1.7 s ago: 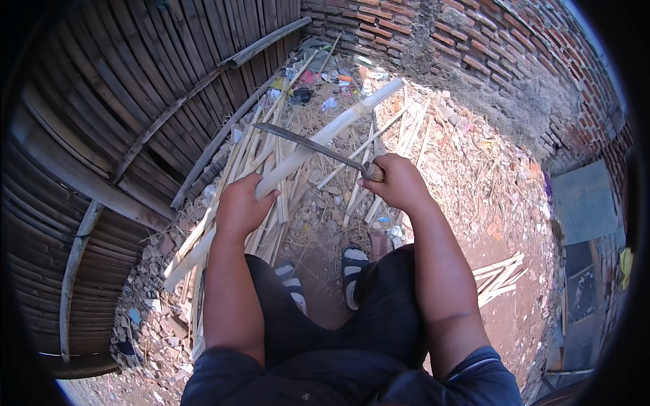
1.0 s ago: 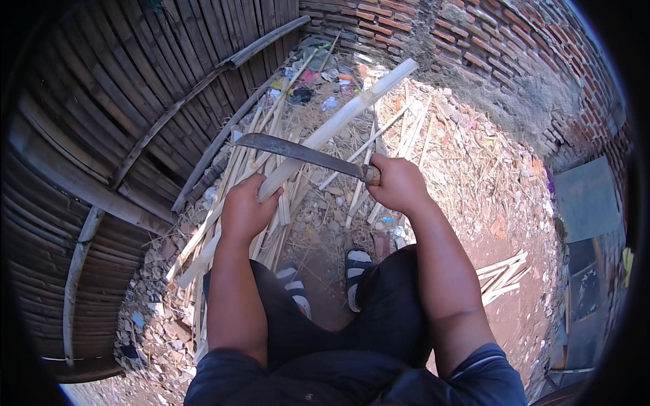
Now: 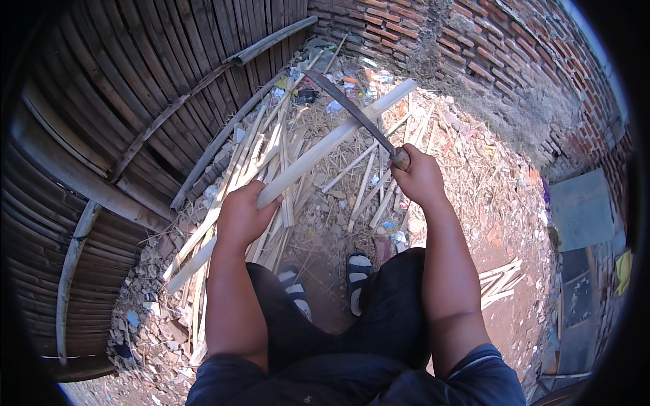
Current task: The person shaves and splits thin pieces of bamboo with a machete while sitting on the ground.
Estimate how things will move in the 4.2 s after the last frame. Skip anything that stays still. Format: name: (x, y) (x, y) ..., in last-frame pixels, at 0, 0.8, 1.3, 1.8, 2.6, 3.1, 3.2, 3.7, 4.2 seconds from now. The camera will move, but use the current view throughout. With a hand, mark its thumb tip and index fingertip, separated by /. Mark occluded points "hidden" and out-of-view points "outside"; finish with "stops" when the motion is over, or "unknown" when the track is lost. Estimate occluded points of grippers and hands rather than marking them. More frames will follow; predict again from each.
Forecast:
machete with wooden handle: (356, 113) (339, 131) (364, 112) (345, 124) (351, 124) (353, 121) (351, 124) (370, 112) (303, 167)
right hand: (389, 169)/(395, 158) (384, 178)/(387, 161) (393, 169)/(400, 159) (387, 173)/(392, 161) (391, 173)/(396, 162) (390, 168)/(394, 160) (390, 171)/(394, 162) (397, 167)/(403, 162) (367, 187)/(371, 174)

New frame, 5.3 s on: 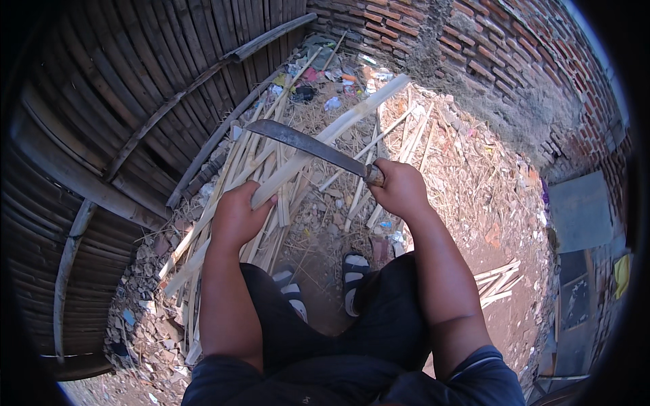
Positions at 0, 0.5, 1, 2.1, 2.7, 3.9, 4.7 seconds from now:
machete with wooden handle: (317, 148) (339, 133) (340, 127) (295, 174) (301, 164) (353, 116) (316, 149)
right hand: (372, 185)/(377, 173) (382, 176)/(388, 166) (382, 176)/(388, 164) (360, 191)/(364, 179) (365, 187)/(371, 176) (389, 167)/(396, 157) (371, 180)/(377, 171)

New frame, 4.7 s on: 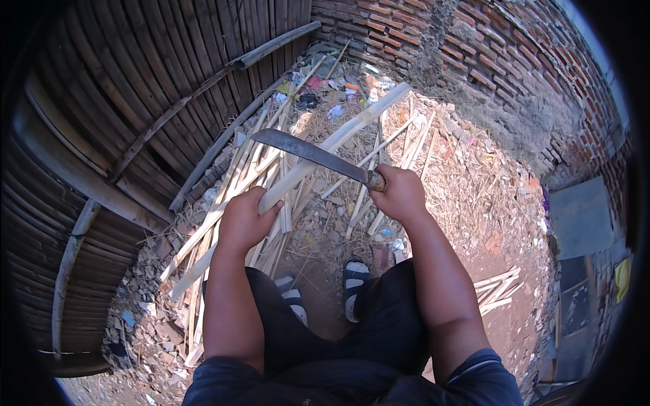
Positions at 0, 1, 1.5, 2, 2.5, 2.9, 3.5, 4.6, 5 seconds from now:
machete with wooden handle: (319, 156) (321, 158) (304, 172) (347, 137) (357, 126) (298, 176) (305, 163) (358, 125) (298, 175)
right hand: (372, 187)/(379, 179) (375, 186)/(379, 176) (366, 192)/(370, 181) (388, 177)/(396, 172) (392, 172)/(399, 167) (362, 191)/(366, 182) (365, 186)/(371, 179) (390, 175)/(397, 169) (363, 195)/(366, 182)

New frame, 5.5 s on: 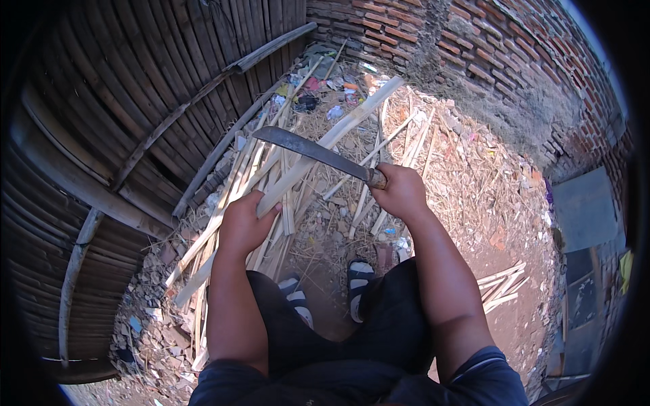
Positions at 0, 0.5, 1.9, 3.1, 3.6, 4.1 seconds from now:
machete with wooden handle: (320, 153) (355, 126) (371, 124) (332, 149) (300, 181) (327, 154)
right hand: (373, 187)/(378, 176) (391, 173)/(397, 166) (398, 174)/(404, 166) (382, 183)/(387, 174) (366, 193)/(368, 181) (378, 187)/(383, 176)

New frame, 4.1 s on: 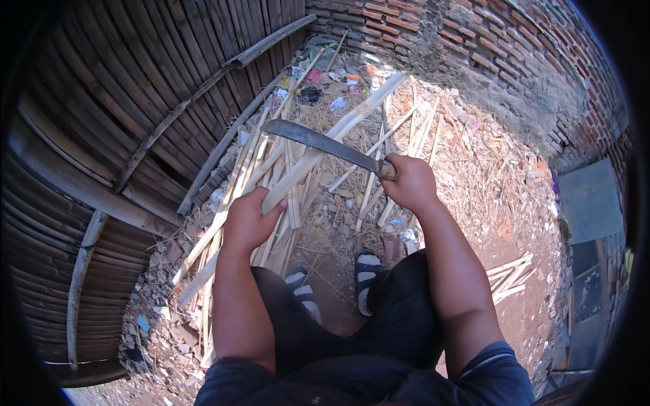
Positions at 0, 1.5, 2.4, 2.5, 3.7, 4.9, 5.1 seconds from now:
machete with wooden handle: (330, 146) (308, 167) (306, 170) (313, 160) (311, 164) (343, 128) (307, 167)
right hand: (383, 179)/(388, 167) (368, 187)/(371, 175) (373, 183)/(376, 173) (376, 181)/(379, 169) (373, 183)/(378, 173) (388, 172)/(392, 160) (370, 186)/(372, 173)

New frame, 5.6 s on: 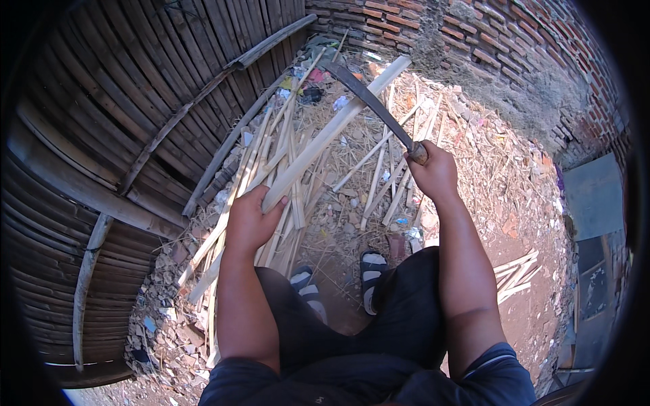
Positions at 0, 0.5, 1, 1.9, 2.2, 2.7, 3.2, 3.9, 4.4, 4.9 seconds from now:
machete with wooden handle: (375, 106) (327, 147) (342, 128) (307, 181) (371, 108) (310, 173) (335, 144) (328, 149) (344, 138) (324, 157)
right hand: (408, 158)/(414, 151) (391, 172)/(393, 160) (392, 167)/(396, 156) (375, 189)/(371, 174) (406, 160)/(411, 149) (376, 189)/(374, 173) (388, 178)/(389, 162) (385, 179)/(384, 163) (394, 175)/(394, 158) (387, 183)/(385, 167)

